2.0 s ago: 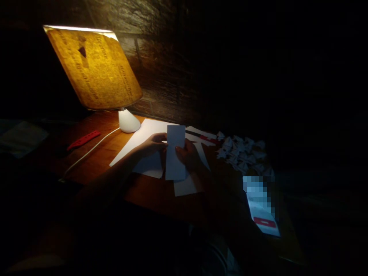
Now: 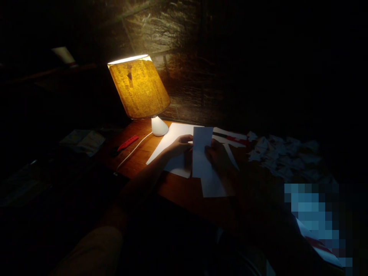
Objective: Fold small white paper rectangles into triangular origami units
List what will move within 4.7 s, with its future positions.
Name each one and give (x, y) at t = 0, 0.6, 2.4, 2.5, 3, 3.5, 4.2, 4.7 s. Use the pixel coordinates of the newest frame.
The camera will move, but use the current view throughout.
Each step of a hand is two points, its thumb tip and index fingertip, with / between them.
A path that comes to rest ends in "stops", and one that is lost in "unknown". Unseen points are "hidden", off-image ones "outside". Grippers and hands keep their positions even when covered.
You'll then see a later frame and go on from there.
folded white paper sheet: (202, 152) (203, 151) (199, 144) (199, 146) (194, 148) stops
left hand: (194, 147)/(194, 142) (195, 150)/(196, 143) (195, 144)/(190, 138) (194, 142)/(192, 138) (195, 141)/(190, 140) (194, 141)/(189, 141) (193, 141)/(188, 141) (192, 137)/(187, 141)
right hand: (203, 148)/(203, 145) (203, 145)/(205, 145) (199, 148)/(201, 149) (198, 150)/(200, 151) (198, 147)/(201, 152) (200, 145)/(204, 152) stops

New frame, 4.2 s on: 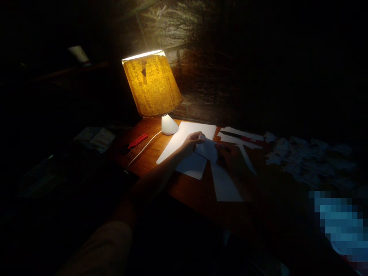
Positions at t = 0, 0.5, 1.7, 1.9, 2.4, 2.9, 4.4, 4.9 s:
folded white paper sheet: (206, 149) (206, 149) (206, 149) (206, 153) (207, 158) (208, 158) (211, 157) (211, 167)
left hand: (207, 141)/(200, 141) (205, 137)/(198, 140) (205, 136)/(199, 140) (208, 140)/(200, 144) (211, 143)/(202, 148) (211, 143)/(201, 149) (212, 144)/(201, 148) (214, 153)/(202, 156)
right hand: (214, 144)/(217, 154) (213, 145)/(218, 154) (213, 145)/(218, 155) (212, 147)/(214, 155) (211, 149)/(213, 157) (209, 152)/(214, 160) (212, 147)/(218, 156) (211, 150)/(214, 155)

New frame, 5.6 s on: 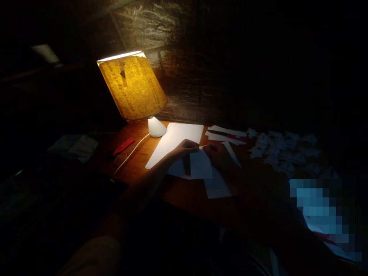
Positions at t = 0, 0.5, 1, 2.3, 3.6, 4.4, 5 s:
folded white paper sheet: (201, 163) (202, 163) (204, 166) (199, 161) (198, 158) (196, 159) (198, 148)
left hand: (202, 150)/(190, 153) (200, 148)/(190, 152) (202, 153)/(193, 154) (196, 146)/(188, 147) (195, 144)/(188, 146) (199, 145)/(190, 148) (196, 136)/(189, 141)

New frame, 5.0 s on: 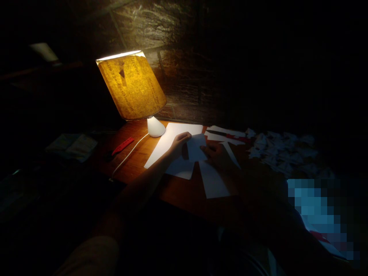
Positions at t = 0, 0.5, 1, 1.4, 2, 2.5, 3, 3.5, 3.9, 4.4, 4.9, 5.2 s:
folded white paper sheet: (197, 148) (194, 147) (192, 145) (192, 147) (196, 154) (202, 146) (201, 148) (200, 146) (202, 148) (204, 148) (210, 147) (206, 152)
right hand: (199, 147)/(205, 153) (197, 148)/(206, 155) (196, 150)/(206, 157) (200, 145)/(206, 154) (199, 147)/(202, 147) (203, 142)/(210, 149) (203, 142)/(209, 150) (203, 144)/(209, 150) (202, 143)/(208, 149) (204, 143)/(204, 146) (217, 145)/(216, 142) (213, 146)/(214, 145)

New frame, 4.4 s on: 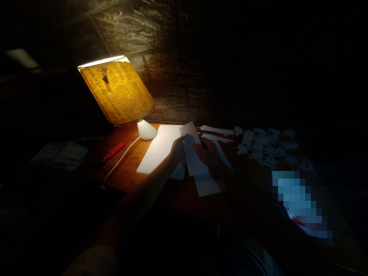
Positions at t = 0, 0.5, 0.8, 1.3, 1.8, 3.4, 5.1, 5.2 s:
folded white paper sheet: (194, 149) (200, 146) (197, 152) (200, 146) (203, 143) (205, 146) (195, 148) (195, 148)
left hand: (189, 132)/(198, 132) (188, 129)/(200, 132) (193, 132)/(202, 133) (192, 131)/(201, 135) (196, 132)/(199, 137) (187, 134)/(182, 138) (187, 127)/(196, 135) unknown
right hand: (193, 144)/(194, 146) (206, 144)/(205, 141) (202, 146)/(204, 145) (206, 143)/(208, 140) (209, 142)/(213, 137) (217, 135)/(217, 141) (201, 146)/(201, 149) (202, 148)/(201, 150)

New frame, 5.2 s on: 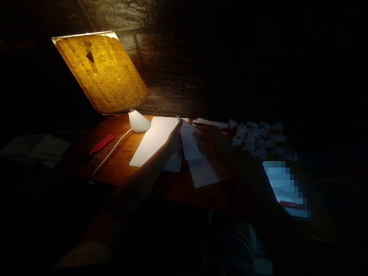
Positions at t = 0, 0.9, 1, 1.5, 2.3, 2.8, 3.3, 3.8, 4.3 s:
folded white paper sheet: (191, 140) (192, 144) (192, 144) (195, 145) (200, 152) (205, 156) stops
right hand: (198, 140)/(197, 142) (197, 136)/(201, 140) (199, 132)/(202, 141) (197, 140)/(199, 141) (202, 146)/(201, 141) (204, 147)/(201, 140) (208, 151)/(206, 143) (209, 153)/(202, 147) (209, 154)/(203, 150)

